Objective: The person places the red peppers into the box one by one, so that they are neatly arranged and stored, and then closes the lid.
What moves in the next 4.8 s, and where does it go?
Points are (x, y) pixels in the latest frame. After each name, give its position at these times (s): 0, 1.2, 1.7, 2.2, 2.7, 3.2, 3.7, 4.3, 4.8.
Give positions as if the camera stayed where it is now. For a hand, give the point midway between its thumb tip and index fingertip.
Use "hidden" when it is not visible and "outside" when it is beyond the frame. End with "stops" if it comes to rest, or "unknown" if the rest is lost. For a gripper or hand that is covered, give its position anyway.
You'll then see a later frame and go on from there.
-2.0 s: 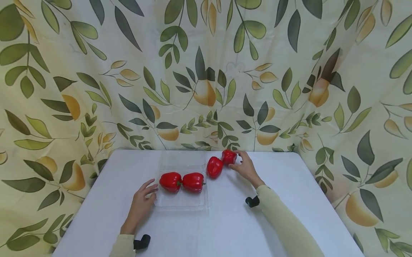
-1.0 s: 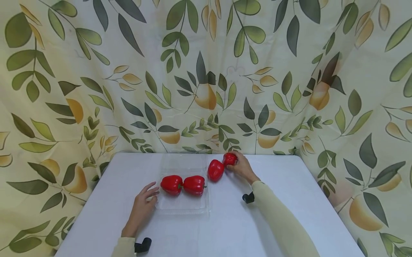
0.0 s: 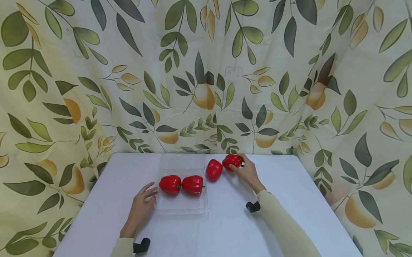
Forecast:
red bell pepper: (232, 162) (231, 166) (229, 166) (224, 169) (220, 173) (214, 177) (209, 182) (198, 186) (189, 188)
right hand: (241, 159) (243, 162) (240, 164) (236, 169) (231, 173) (226, 177) (220, 182) (210, 186) (202, 187)

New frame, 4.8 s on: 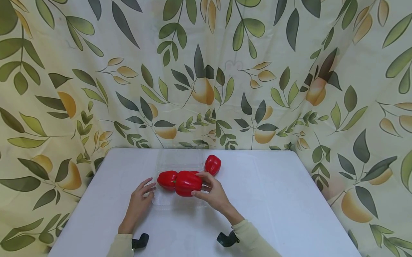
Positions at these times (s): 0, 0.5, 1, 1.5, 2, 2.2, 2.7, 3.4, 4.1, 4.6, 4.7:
red bell pepper: (188, 183) (181, 188) (176, 190) (172, 192) (169, 193) stops
right hand: (201, 183) (193, 187) (189, 188) (184, 192) (181, 191) (180, 190) (180, 190) (176, 193) stops

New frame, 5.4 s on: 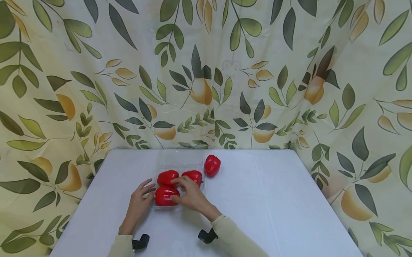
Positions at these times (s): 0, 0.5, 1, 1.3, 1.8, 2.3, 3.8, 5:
right hand: (178, 190) (183, 184) (194, 178) (201, 175) (211, 174) (224, 172) (225, 159) (224, 161)

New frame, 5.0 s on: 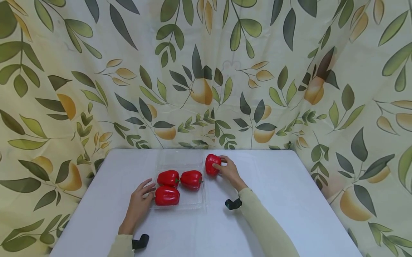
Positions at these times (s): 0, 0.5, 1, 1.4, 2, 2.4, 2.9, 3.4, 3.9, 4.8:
red bell pepper: (213, 165) (214, 165) (215, 164) (213, 166) (211, 167) (208, 170) (204, 174) (199, 180) (192, 188) (190, 191)
right hand: (223, 161) (225, 160) (226, 159) (224, 161) (222, 161) (218, 164) (214, 170) (208, 175) (202, 183) (199, 187)

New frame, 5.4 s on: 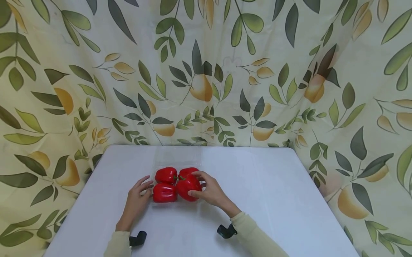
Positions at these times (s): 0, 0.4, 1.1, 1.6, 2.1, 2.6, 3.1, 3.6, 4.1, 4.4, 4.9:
right hand: (197, 183) (197, 185) (195, 188) (195, 188) (196, 191) (196, 187) (201, 175) (205, 166) (207, 159) (208, 156) (209, 150)

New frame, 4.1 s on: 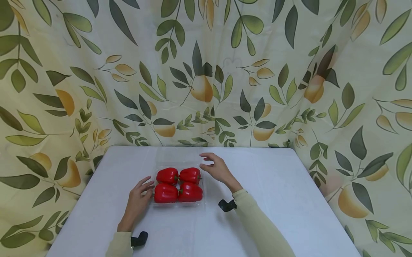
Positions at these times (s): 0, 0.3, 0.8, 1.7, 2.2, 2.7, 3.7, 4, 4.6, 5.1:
clear plastic box lid: (181, 155) (181, 155) (181, 155) (181, 155) (181, 153) (180, 150) (181, 146) stops
left hand: (161, 185) (161, 184) (161, 185) (161, 184) (161, 184) (161, 184) (162, 185) (162, 184) (160, 182) (156, 172)
right hand: (207, 160) (209, 156) (210, 151) (209, 153) (211, 152) (211, 152) stops

